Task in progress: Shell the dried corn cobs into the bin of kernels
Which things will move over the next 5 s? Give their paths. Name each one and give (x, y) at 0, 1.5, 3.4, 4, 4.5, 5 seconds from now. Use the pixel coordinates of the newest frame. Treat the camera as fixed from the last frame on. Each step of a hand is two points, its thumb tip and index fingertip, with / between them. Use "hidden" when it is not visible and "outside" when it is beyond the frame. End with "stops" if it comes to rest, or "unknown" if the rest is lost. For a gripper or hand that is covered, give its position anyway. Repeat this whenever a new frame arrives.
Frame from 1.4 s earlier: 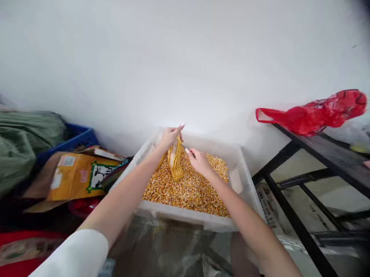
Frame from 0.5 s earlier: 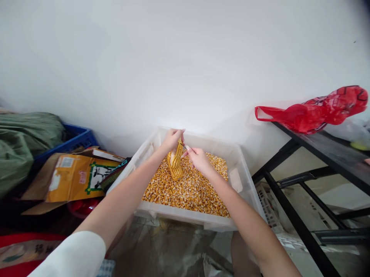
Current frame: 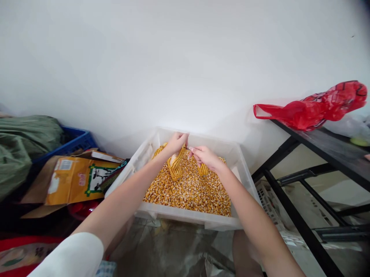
left hand: (189, 133)/(188, 146) (185, 131)/(185, 142) (182, 129)/(184, 140) (181, 129)/(183, 139) (177, 128)/(180, 137) (176, 129)/(181, 137)

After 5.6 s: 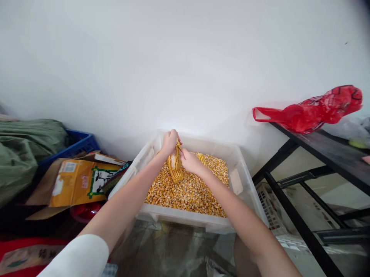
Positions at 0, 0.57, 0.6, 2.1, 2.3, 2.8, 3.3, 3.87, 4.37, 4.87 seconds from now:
left hand: (176, 132)/(180, 140) (176, 132)/(180, 139) (176, 132)/(180, 139) (173, 131)/(177, 138) (173, 131)/(177, 137) (172, 131)/(177, 137) (166, 129)/(171, 135) (160, 126)/(166, 136) unknown
right hand: (182, 154)/(180, 154) (185, 157)/(184, 155) (185, 157)/(184, 155) (184, 163)/(183, 161) (184, 162)/(183, 160) (180, 173)/(180, 171) (182, 172)/(181, 168) (184, 172)/(184, 168) (186, 173)/(184, 168) (187, 168)/(188, 169)

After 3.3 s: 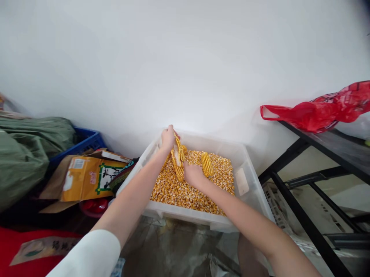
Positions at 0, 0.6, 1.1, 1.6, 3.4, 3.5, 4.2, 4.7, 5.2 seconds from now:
partly shelled corn cob: (178, 152) (175, 151) (175, 151) (174, 151) (183, 154) (184, 153) (186, 156) (187, 156) (189, 158)
right hand: (187, 170)/(186, 166) (189, 170)/(189, 166) (191, 172)/(188, 166) (191, 166)/(193, 167) (183, 171)/(190, 161) (184, 170)/(189, 162) (184, 168)/(191, 161) (184, 166)/(192, 159) (186, 164)/(191, 157)

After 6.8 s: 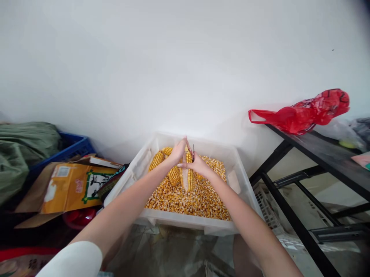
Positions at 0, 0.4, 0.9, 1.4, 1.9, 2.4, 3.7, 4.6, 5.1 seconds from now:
partly shelled corn cob: (187, 168) (194, 156) (194, 157) (194, 159) (193, 159) (192, 158) (192, 159) (191, 160) (188, 158)
small green-handled screwdriver: (194, 153) (207, 146) (210, 143) (210, 145) (207, 150) (208, 150) (201, 203) stops
left hand: (187, 135)/(190, 147) (193, 143)/(201, 157) (191, 145)/(203, 155) (193, 146)/(202, 156) (193, 146)/(202, 159) (191, 145)/(201, 160) (191, 144)/(200, 157) (191, 143)/(202, 157) (188, 140)/(201, 151)
right hand: (182, 166)/(186, 154) (197, 147)/(200, 148) (195, 150)/(203, 147) (199, 147)/(202, 145) (202, 145)/(202, 147) (203, 146)/(206, 149) (199, 147)/(194, 143) (192, 155)/(192, 141) (190, 157)/(192, 140)

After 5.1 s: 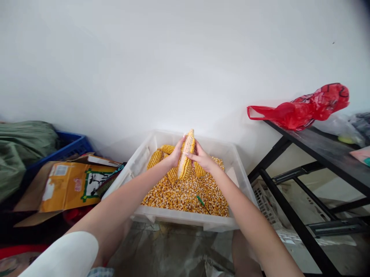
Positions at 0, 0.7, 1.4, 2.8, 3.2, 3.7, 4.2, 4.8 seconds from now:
partly shelled corn cob: (186, 155) (187, 155) (186, 154) (183, 150) (181, 147) (179, 146) stops
right hand: (187, 154)/(190, 137) (185, 156)/(191, 137) (185, 159)/(194, 137) (182, 159)/(190, 140) (180, 161)/(189, 142) (177, 167)/(185, 143) (179, 160)/(186, 144) (175, 164)/(184, 147)

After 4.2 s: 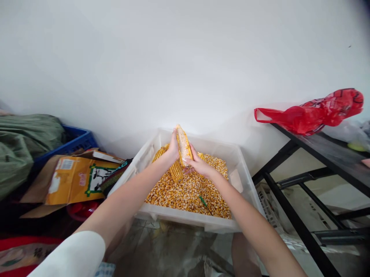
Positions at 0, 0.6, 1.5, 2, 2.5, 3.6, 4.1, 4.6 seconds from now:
right hand: (185, 160)/(192, 144) (181, 164)/(190, 147) (182, 165)/(190, 147) (181, 171)/(188, 144) (182, 167)/(187, 145) (178, 163)/(190, 141) (180, 165)/(188, 143) (182, 160)/(190, 142)

